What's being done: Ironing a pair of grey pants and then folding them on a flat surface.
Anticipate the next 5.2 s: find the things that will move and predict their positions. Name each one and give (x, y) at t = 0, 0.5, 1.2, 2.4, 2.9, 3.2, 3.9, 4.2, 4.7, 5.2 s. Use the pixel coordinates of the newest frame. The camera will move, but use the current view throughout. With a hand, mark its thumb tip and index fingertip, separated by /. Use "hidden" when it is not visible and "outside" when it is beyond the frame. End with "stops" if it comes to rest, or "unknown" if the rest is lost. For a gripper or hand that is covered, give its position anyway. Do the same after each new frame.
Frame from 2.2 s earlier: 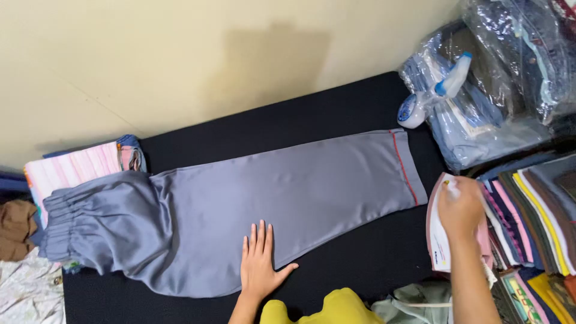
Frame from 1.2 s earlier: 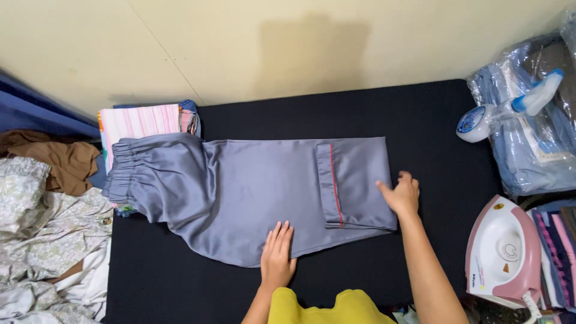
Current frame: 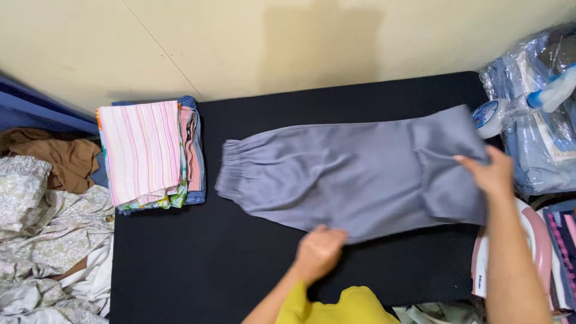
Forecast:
grey satin pants: (360, 178) (372, 181) (360, 196) (361, 194) (359, 191) (359, 191) (362, 193) (360, 189) (361, 190) (357, 193)
left hand: (337, 243)/(344, 236) (270, 184)/(240, 181) (251, 173)/(219, 167) (252, 190)/(233, 197) (346, 269)/(351, 225) (347, 269)/(352, 227) (299, 165)/(300, 155) (302, 149)/(301, 148) (301, 140)/(298, 136) (359, 270)/(365, 256)
right hand: (456, 158)/(469, 154) (342, 253)/(337, 226) (346, 156)/(343, 153) (393, 205)/(407, 186) (377, 266)/(379, 267) (363, 263)/(358, 265) (354, 271)/(362, 266) (359, 268)/(365, 260) (361, 266)/(366, 263) (337, 145)/(339, 140)

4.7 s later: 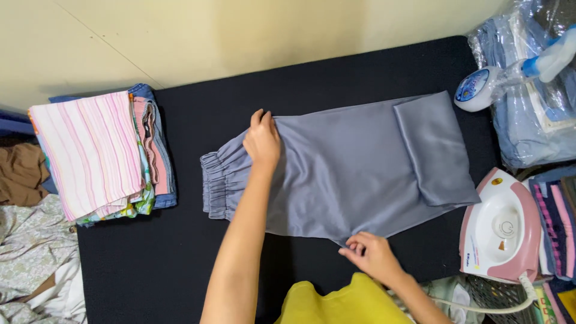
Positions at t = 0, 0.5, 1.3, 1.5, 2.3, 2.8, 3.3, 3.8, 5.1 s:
pink and white iron: (500, 227) (500, 227) (500, 227) (500, 227) (500, 227) (500, 227) (500, 227) (500, 227) (358, 219)
left hand: (273, 120)/(269, 116) (343, 251)/(348, 236) (354, 243)/(353, 238) (360, 239)/(355, 205) (366, 245)/(372, 220) (364, 246)/(373, 217) (367, 245)/(379, 218) (365, 271)/(373, 237) (289, 210)/(288, 189)
right hand: (345, 247)/(350, 243) (312, 123)/(314, 117) (380, 202)/(396, 179) (372, 217)/(390, 190) (412, 211)/(413, 219) (396, 214)/(395, 210) (416, 210)/(421, 209) (388, 224)/(406, 202) (370, 227)/(361, 209)

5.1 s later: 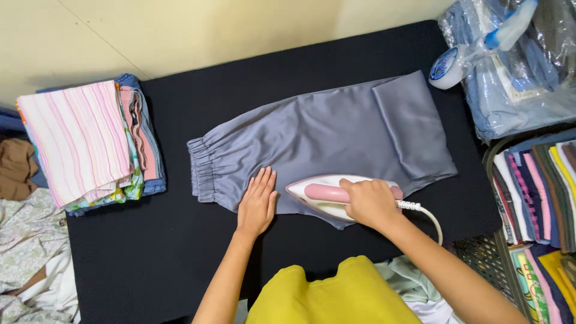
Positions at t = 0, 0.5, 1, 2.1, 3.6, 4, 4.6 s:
pink and white iron: (342, 195) (353, 204) (355, 209) (314, 199) (301, 196) (276, 201) (357, 189)
left hand: (275, 191)/(274, 172) (275, 191)/(275, 170) (238, 186)/(229, 176) (216, 181)/(200, 189) (206, 186)/(198, 197) stops
right hand: (354, 202)/(344, 187) (364, 210)/(354, 200) (373, 212)/(353, 198) (298, 214)/(312, 196) (281, 209)/(303, 197) (252, 217)/(274, 202) (343, 193)/(365, 183)

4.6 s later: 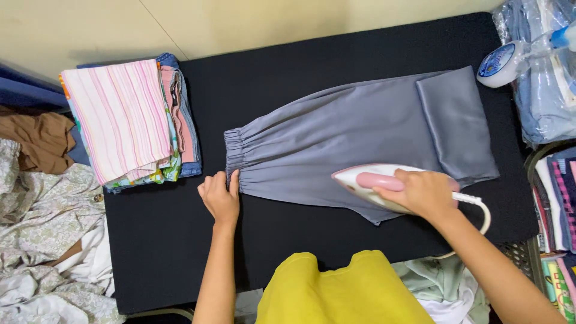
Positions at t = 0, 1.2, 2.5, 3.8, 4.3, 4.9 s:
grey satin pants: (364, 144) (363, 136) (366, 138) (353, 156) stops
pink and white iron: (392, 187) (333, 164) (301, 158) (297, 131) (332, 120) (388, 127)
left hand: (237, 171)/(229, 180) (233, 161)/(225, 172) (230, 154)/(222, 163) (224, 143)/(218, 153) stops
right hand: (378, 190)/(401, 181) (309, 178)/(334, 163) (274, 173)/(297, 155) (275, 144)/(296, 128) (310, 129)/(335, 116) (374, 101)/(395, 104)

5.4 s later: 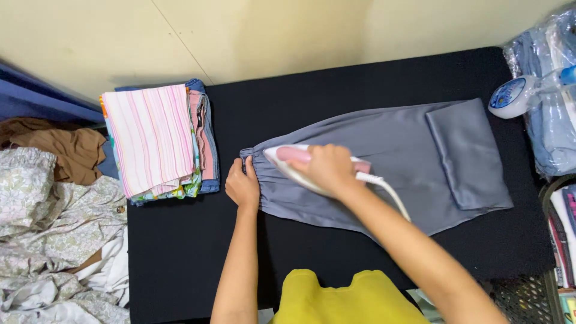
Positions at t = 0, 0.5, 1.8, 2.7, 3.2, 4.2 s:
grey satin pants: (378, 167) (368, 175) (374, 169) (342, 174) (338, 173) (352, 174)
pink and white iron: (315, 167) (390, 150) (442, 192) (536, 214) stops
left hand: (248, 156)/(243, 165) (248, 158)/(242, 166) (265, 161)/(248, 174) (319, 195)/(301, 171) (351, 216)/(332, 179) (349, 214)/(332, 179)
right hand: (288, 165)/(315, 161) (374, 130)/(397, 134) (440, 170)/(450, 179) (534, 192)/(562, 192) (460, 149)/(464, 140) (427, 159)/(433, 138)

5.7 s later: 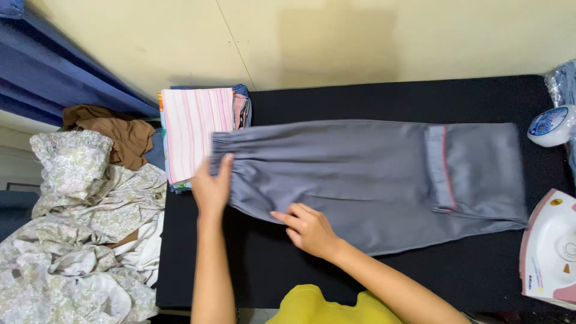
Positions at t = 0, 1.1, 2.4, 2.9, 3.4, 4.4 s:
grey satin pants: (369, 183) (319, 184) (324, 185) (319, 183) (321, 185) (331, 182)
left hand: (229, 155)/(220, 156) (400, 199)/(388, 185) (431, 224)/(426, 193) (412, 189)/(402, 188) (401, 193)/(388, 180) (521, 193)/(510, 171)
right hand: (290, 229)/(274, 213) (490, 219)/(486, 203) (476, 196)/(494, 180) (434, 195)/(447, 173) (460, 166)/(477, 148) (454, 182)/(481, 160)

